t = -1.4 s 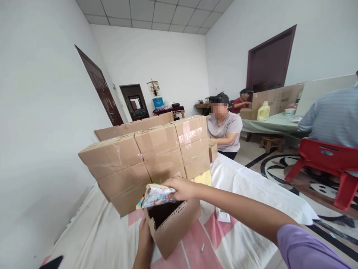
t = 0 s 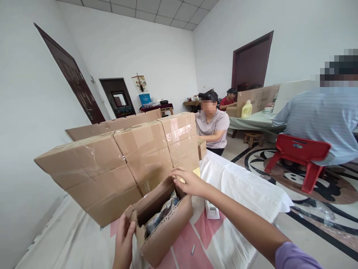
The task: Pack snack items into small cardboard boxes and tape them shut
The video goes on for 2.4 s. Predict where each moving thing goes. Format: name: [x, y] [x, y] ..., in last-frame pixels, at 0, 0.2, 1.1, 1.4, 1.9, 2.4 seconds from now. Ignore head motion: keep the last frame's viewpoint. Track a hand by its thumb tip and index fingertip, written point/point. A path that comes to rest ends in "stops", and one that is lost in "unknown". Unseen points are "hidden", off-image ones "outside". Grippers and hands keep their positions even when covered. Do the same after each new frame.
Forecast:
small brown cardboard box: [161, 223] [162, 223] [161, 218] [164, 215] [165, 213] [166, 210]
left hand: [135, 217]/[132, 210] [139, 210]/[138, 204] [143, 210]/[148, 201] [152, 205]/[152, 197] [171, 218]/[170, 197] [170, 219]/[171, 199]
right hand: [174, 183]/[167, 178] [176, 195]/[169, 189] [182, 191]/[179, 181] [182, 192]/[178, 183] [182, 192]/[178, 187] [182, 192]/[176, 192]

